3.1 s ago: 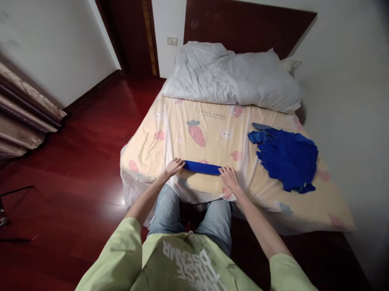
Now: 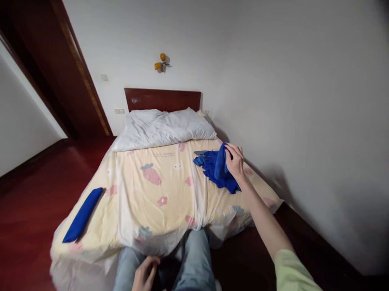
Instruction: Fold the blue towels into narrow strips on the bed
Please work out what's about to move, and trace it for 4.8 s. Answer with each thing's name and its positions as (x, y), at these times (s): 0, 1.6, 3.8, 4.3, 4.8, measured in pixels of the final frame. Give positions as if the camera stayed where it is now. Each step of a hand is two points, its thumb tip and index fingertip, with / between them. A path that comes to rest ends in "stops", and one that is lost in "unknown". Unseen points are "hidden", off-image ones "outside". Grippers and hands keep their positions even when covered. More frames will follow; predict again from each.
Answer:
blue towel: (221, 162) (150, 242) outside (114, 267) (158, 220)
right hand: (227, 150)/(222, 145) (153, 262)/(162, 242) (181, 246)/(173, 245) (212, 208)/(210, 207) (228, 191)/(227, 190)

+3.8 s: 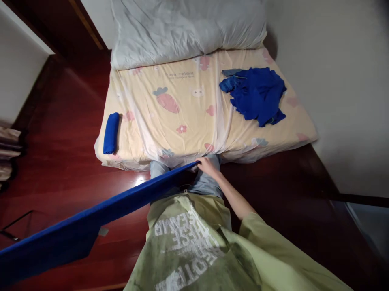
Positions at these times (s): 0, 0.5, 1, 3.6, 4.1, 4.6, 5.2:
blue towel: (91, 222) (146, 173) (177, 144) (179, 136) (182, 137) (180, 131) (176, 128)
right hand: (198, 164)/(192, 163) (239, 137)/(237, 135) (272, 117)/(270, 116) (221, 114)/(220, 111) (221, 112)/(223, 111) unknown

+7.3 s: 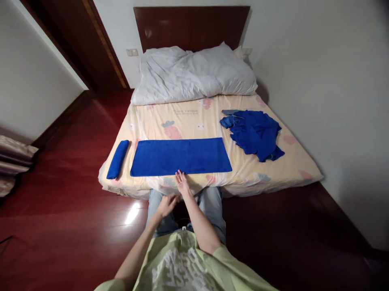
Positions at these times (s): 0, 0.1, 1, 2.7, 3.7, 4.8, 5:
blue towel: (181, 157) (181, 157) (181, 157) (186, 128) (183, 145) (182, 114) (180, 138)
left hand: (177, 198)/(182, 199) (175, 173)/(179, 173) (183, 142)/(182, 141) (144, 98)/(142, 95) (125, 132)/(124, 125) (142, 112)/(139, 110) (157, 155)/(154, 154)

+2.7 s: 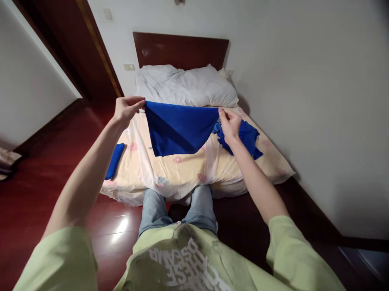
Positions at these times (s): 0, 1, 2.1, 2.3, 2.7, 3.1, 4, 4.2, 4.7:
blue towel: (180, 127) (178, 138) (177, 117) (175, 139) (175, 159) (176, 160) (174, 163) stops
left hand: (148, 101)/(145, 100) (134, 124)/(131, 120) (144, 112)/(141, 112) (155, 152)/(151, 152) (158, 172)/(155, 176) (157, 174)/(154, 178) (167, 182)/(168, 183) (195, 181)/(194, 181) (197, 181)/(197, 181)
right hand: (221, 107)/(221, 119) (220, 108)/(223, 116) (208, 111)/(209, 114) (196, 148)/(200, 151) (193, 171)/(196, 172) (196, 174)/(197, 175) (190, 159)/(192, 161) (193, 160)/(193, 162) (189, 150)/(190, 152)

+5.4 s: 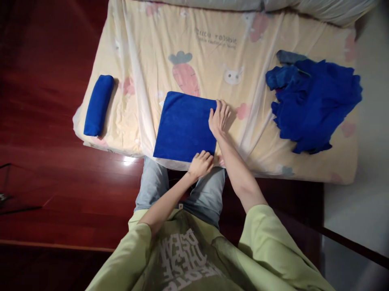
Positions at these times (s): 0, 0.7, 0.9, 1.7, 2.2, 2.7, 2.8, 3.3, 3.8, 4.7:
blue towel: (187, 128) (190, 124) (190, 124) (190, 124) (190, 123) (190, 122) (191, 121) (191, 125) stops
left hand: (212, 162)/(211, 159) (183, 112)/(179, 101) (184, 109)/(179, 98) (166, 159)/(171, 149) (162, 153)/(166, 148) (161, 148)/(163, 145) (160, 146)/(162, 143) (158, 142)/(157, 144) (159, 141)/(158, 143) (159, 139)/(158, 140)
right hand: (212, 108)/(215, 102) (205, 113)/(210, 103) (204, 113)/(210, 101) (205, 156)/(202, 149) (213, 159)/(206, 154) (214, 156)/(210, 152) (215, 154)/(211, 151) (217, 150)/(214, 154) (216, 150)/(215, 154) (213, 148)/(215, 150)

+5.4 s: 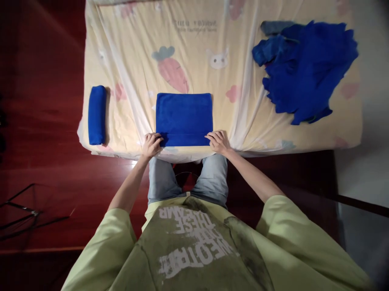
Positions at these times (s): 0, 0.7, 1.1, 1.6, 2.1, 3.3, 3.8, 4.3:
left hand: (161, 143)/(164, 141) (163, 146)/(165, 138) (162, 141)/(164, 138) (159, 136)/(160, 136) (158, 134)/(157, 137) (160, 136)/(162, 133) (162, 138)/(166, 134) (163, 139)/(164, 131)
right hand: (211, 142)/(203, 138) (211, 145)/(205, 136) (213, 140)/(206, 135) (213, 136)/(208, 133) (214, 132)/(217, 138) (214, 133)/(215, 133) (212, 135)/(209, 132) (211, 140)/(209, 131)

